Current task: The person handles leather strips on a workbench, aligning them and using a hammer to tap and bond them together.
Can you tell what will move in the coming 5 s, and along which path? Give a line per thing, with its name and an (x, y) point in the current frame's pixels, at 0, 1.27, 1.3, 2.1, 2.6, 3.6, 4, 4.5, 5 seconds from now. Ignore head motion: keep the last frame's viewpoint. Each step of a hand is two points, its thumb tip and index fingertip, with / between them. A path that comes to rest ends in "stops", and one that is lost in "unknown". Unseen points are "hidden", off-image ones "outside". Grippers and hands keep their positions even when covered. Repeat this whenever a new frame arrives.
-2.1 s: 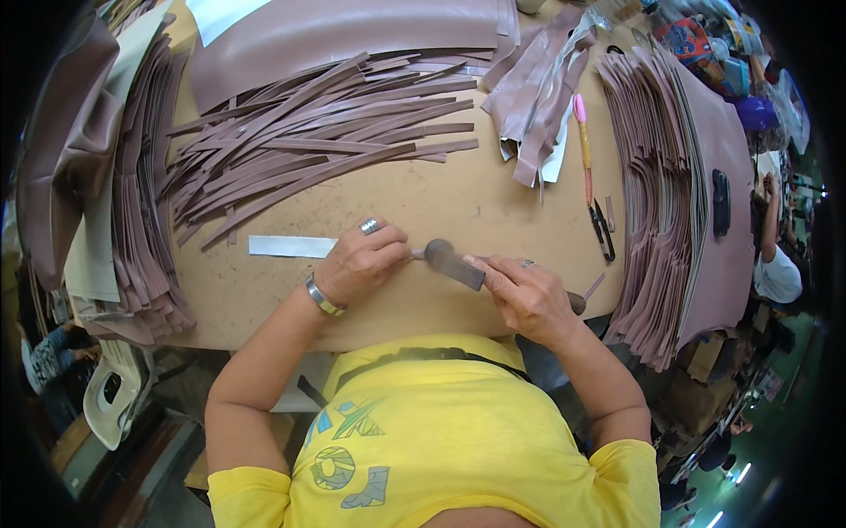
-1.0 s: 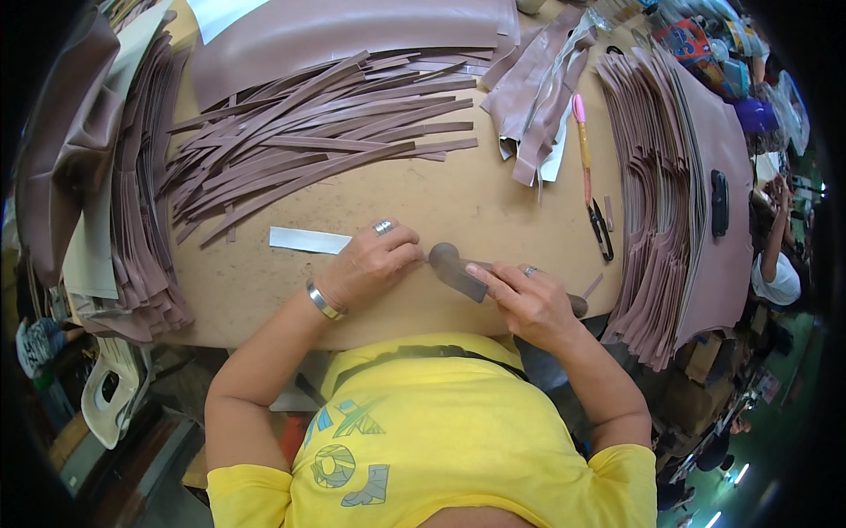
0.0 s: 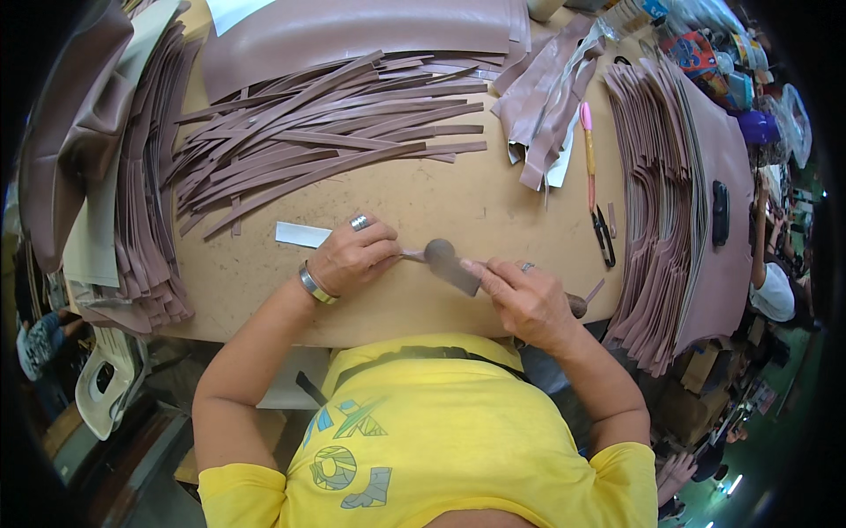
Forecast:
wooden-handled hammer: (492, 281) (492, 277) (493, 276) (473, 278) (477, 276) (761, 434) (528, 261) (511, 289) (501, 291)
mauve leather strip with white backing: (407, 253) (419, 253) (418, 253) (418, 251) (417, 251) (421, 250) (434, 256) (455, 262) (450, 261)
left hand: (394, 257)/(395, 251) (403, 255)/(401, 253) (403, 255)/(401, 253) (391, 254)/(395, 246) (383, 250)/(382, 246) (363, 243)/(365, 239) (402, 251)/(406, 250) (423, 262)/(431, 255) (415, 258)/(419, 254)
right hand: (494, 292)/(462, 263) (496, 288)/(467, 257) (495, 289)/(465, 258) (480, 290)/(446, 258) (480, 287)/(448, 253) (744, 446)/(768, 415) (521, 282)/(538, 237) (515, 301)/(492, 270) (508, 296)/(483, 264)

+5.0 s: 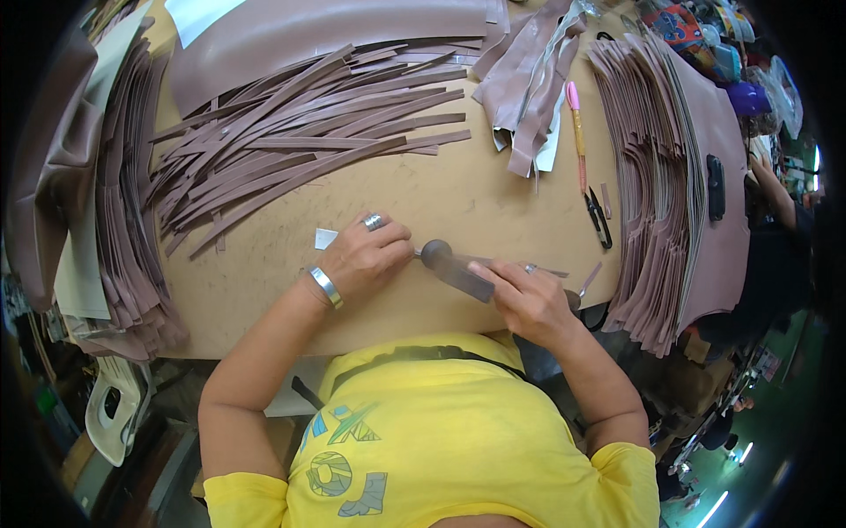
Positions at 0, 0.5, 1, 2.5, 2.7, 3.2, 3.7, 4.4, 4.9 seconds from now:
wooden-handled hammer: (494, 282) (490, 275) (475, 279) (457, 272) (456, 272) (448, 270) (435, 274) (424, 273) (410, 274)
mauve leather strip with white backing: (439, 256) (434, 254) (437, 253) (426, 253) (425, 253) (423, 252) (421, 250) stops
left hand: (403, 256)/(406, 251) (388, 255)/(392, 247) (387, 257)/(392, 247) (360, 252)/(361, 245) (360, 251)/(360, 245) (350, 251)/(352, 244) (346, 251)/(347, 244) (331, 249)/(329, 244) (323, 251)/(322, 244)
right hand: (501, 287)/(473, 257) (495, 281)/(463, 250) (484, 286)/(449, 256) (463, 280)/(426, 249) (459, 280)/(420, 250) (451, 281)/(412, 248) (443, 279)/(402, 248) (424, 284)/(385, 249) (410, 286)/(371, 251)

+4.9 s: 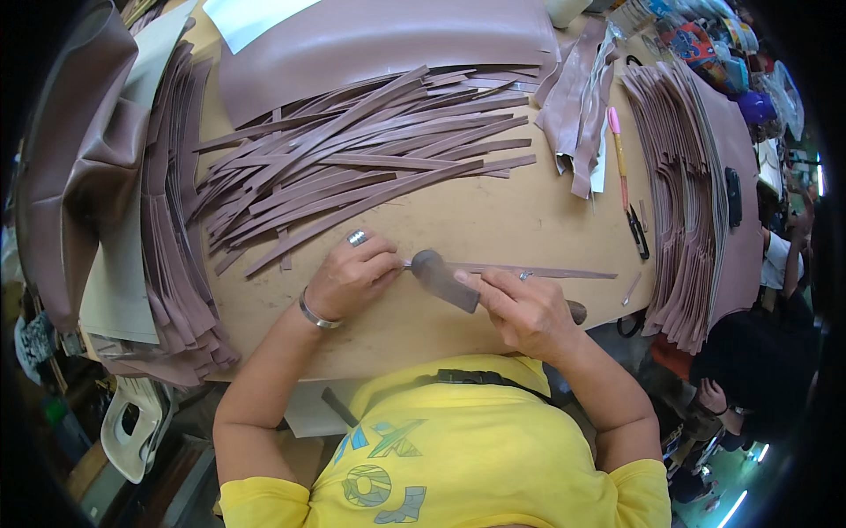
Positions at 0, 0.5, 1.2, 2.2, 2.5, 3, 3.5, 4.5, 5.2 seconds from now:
wooden-handled hammer: (489, 292) (482, 287) (466, 337) (550, 233) stops
mauve leather strip with white backing: hidden hidden hidden hidden hidden hidden (583, 35) (605, 33) (599, 52)
bunch of wide mauve and white leather strips: (578, 106) (578, 106) (578, 106) (578, 106) (578, 106) (570, 102) (571, 110) (553, 100) (559, 114)
left hand: (394, 270)/(396, 263) (389, 272)/(390, 261) (364, 246)/(369, 234) (307, 206)/(314, 182) (506, 163)/(518, 130) (567, 123)/(577, 101) (580, 67)/(585, 58) (588, 56)/(588, 55) (578, 72)/(580, 68)
right hand: (489, 302)/(458, 271) (476, 298)/(445, 268) (464, 351)/(430, 326) (588, 176)/(581, 148) (593, 91)/(595, 72) (576, 87)/(585, 69) (576, 85)/(585, 70) (578, 82)/(582, 67) (569, 82)/(587, 60)

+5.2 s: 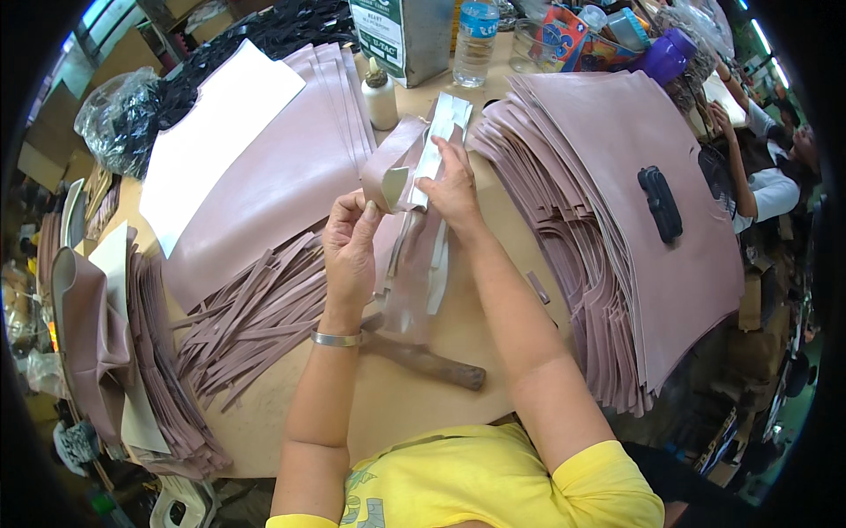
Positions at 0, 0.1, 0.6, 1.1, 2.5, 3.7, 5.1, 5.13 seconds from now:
mauve leather strip with white backing: (383, 165) (375, 162) (394, 175) (426, 270) (323, 406) (344, 398) (328, 428) (327, 429)
bunch of wide mauve and white leather strips: (418, 218) (416, 218) (416, 223) (413, 217) (408, 232) stops
left hand: (365, 206)/(367, 200) (364, 202)/(365, 198) (379, 190)/(384, 189) (418, 333)/(421, 324) (390, 393)/(385, 390) (309, 431)/(309, 418) (314, 443)/(305, 428) (307, 444)/(299, 429)
right hand: (417, 180)/(433, 141) (424, 183)/(428, 152) (396, 191)/(391, 195) (440, 125)/(435, 132) (415, 318)/(404, 284) (424, 359)/(407, 347) (355, 422)/(333, 392) (362, 421)/(339, 391)

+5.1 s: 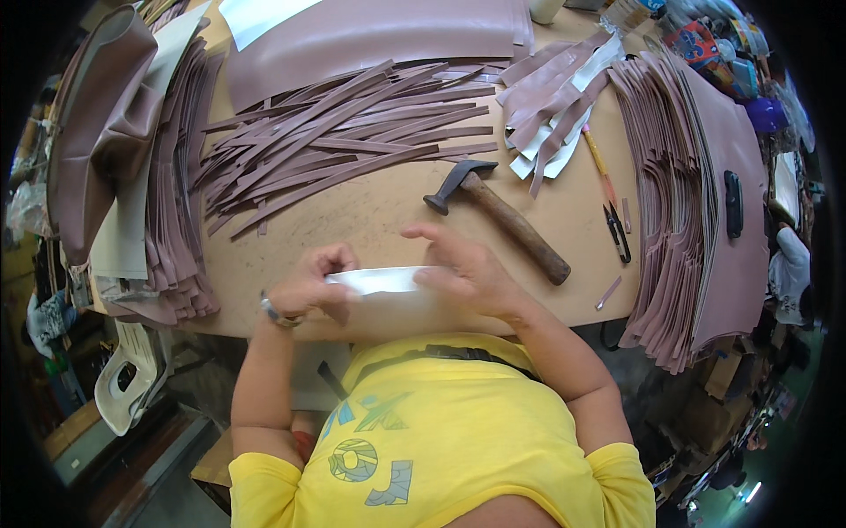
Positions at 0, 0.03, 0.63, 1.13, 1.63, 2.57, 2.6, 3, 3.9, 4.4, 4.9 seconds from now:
wooden-handled hammer: (500, 214) (500, 214) (500, 214) (500, 214) (505, 217) (565, 279) (566, 279) (566, 279) (568, 282) (569, 280) (562, 287)
mauve leather strip with white backing: (381, 280) (379, 281) (361, 270) (363, 269) (378, 265) (381, 268) (381, 268) (383, 266) (389, 266) stops
left hand: (353, 297)/(345, 276) (342, 297)/(335, 277) (356, 275)/(357, 251) (459, 274)/(466, 259) (466, 281)/(479, 267) (484, 266)/(497, 245) (484, 267)/(498, 246) (486, 265)/(494, 243) (500, 263)/(498, 258) stops
right hand: (421, 279)/(406, 235) (430, 280)/(414, 236) (438, 263)/(430, 228) (477, 265)/(468, 232) (491, 220)/(503, 195) (554, 289)/(563, 249) (554, 289)/(563, 249) (554, 291)/(563, 249) (556, 291)/(561, 250) (559, 291)/(566, 250) (552, 296)/(557, 253)

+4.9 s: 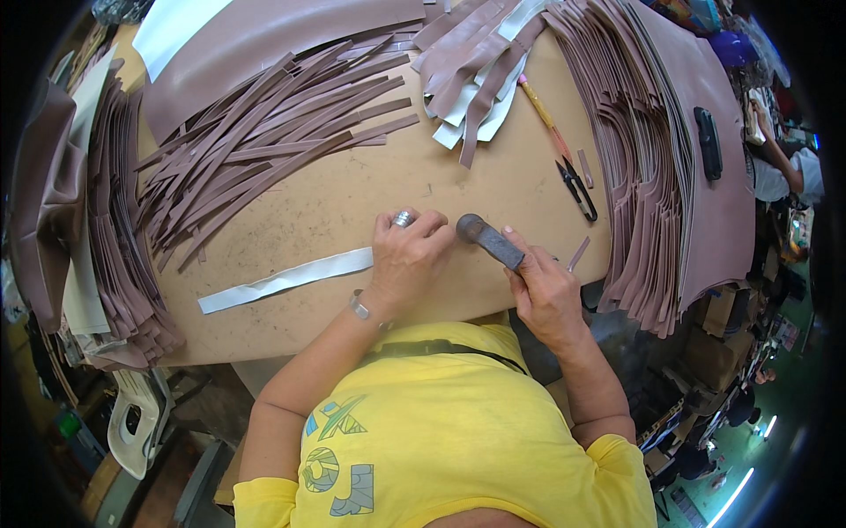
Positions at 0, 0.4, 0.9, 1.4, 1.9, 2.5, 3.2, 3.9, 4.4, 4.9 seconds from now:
wooden-handled hammer: (517, 263) (515, 263) (520, 261) (518, 264) (516, 258) (499, 272) (487, 269) (471, 277) (488, 274) (484, 270)
left hand: (450, 242)/(446, 241) (449, 241)/(446, 237) (442, 246)/(443, 242) (437, 244)/(439, 240) (433, 245)/(431, 241) (421, 249)/(419, 244) (405, 254)/(403, 248) (391, 258)/(388, 253) (395, 258)/(395, 248) (394, 257)/(396, 250)
right hand: (512, 271)/(507, 225) (512, 272)/(505, 226) (514, 270)/(507, 224) (515, 271)/(504, 228) (513, 270)/(502, 224) (502, 275)/(483, 232) (492, 275)/(464, 234) (480, 276)/(447, 239) (493, 276)/(464, 236) (485, 274)/(454, 236)

